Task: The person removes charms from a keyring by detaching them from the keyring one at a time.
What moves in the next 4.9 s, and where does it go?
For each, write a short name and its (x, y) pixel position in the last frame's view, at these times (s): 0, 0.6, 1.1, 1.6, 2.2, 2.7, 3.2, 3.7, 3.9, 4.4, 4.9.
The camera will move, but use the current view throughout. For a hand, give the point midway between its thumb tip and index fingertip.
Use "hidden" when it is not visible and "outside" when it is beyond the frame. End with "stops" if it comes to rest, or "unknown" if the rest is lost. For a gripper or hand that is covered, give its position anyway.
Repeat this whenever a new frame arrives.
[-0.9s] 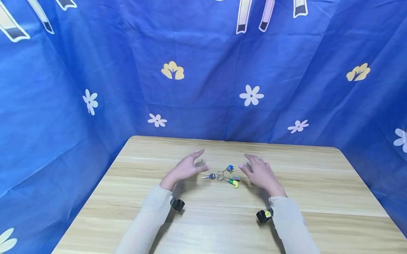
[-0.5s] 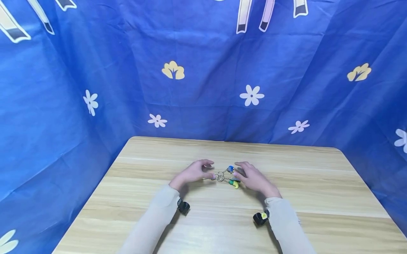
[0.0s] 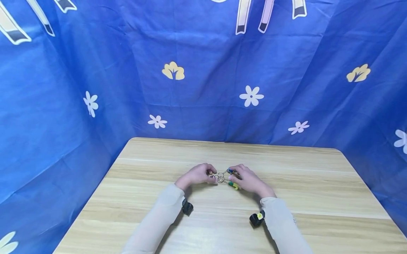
yellow and green charm: (234, 186) (235, 187) (234, 183) (234, 183) (235, 182) (236, 181) (237, 177) (238, 173) (239, 172) (238, 178) (236, 184)
right hand: (218, 173) (218, 180) (219, 184) (220, 184) (221, 184) (222, 183) (222, 180) (223, 174) (224, 173) (222, 177) (219, 177)

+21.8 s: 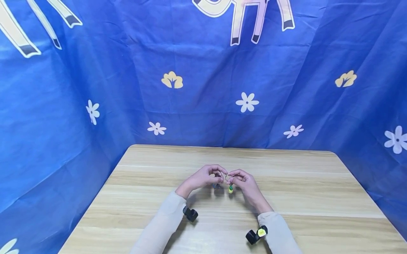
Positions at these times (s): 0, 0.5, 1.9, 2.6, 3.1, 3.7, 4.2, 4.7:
yellow and green charm: (231, 189) (230, 188) (230, 190) (229, 188) (233, 187) (240, 188) (243, 184) (244, 181)
right hand: (218, 178) (218, 177) (218, 180) (218, 180) (221, 178) (229, 176) (232, 173) (231, 169)

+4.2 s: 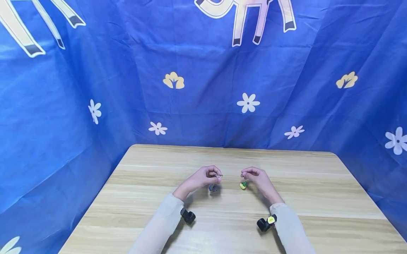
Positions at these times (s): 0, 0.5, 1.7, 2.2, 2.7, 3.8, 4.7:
right hand: (233, 174) (232, 169) (233, 166) (238, 162) (225, 166) (212, 184) (216, 182)

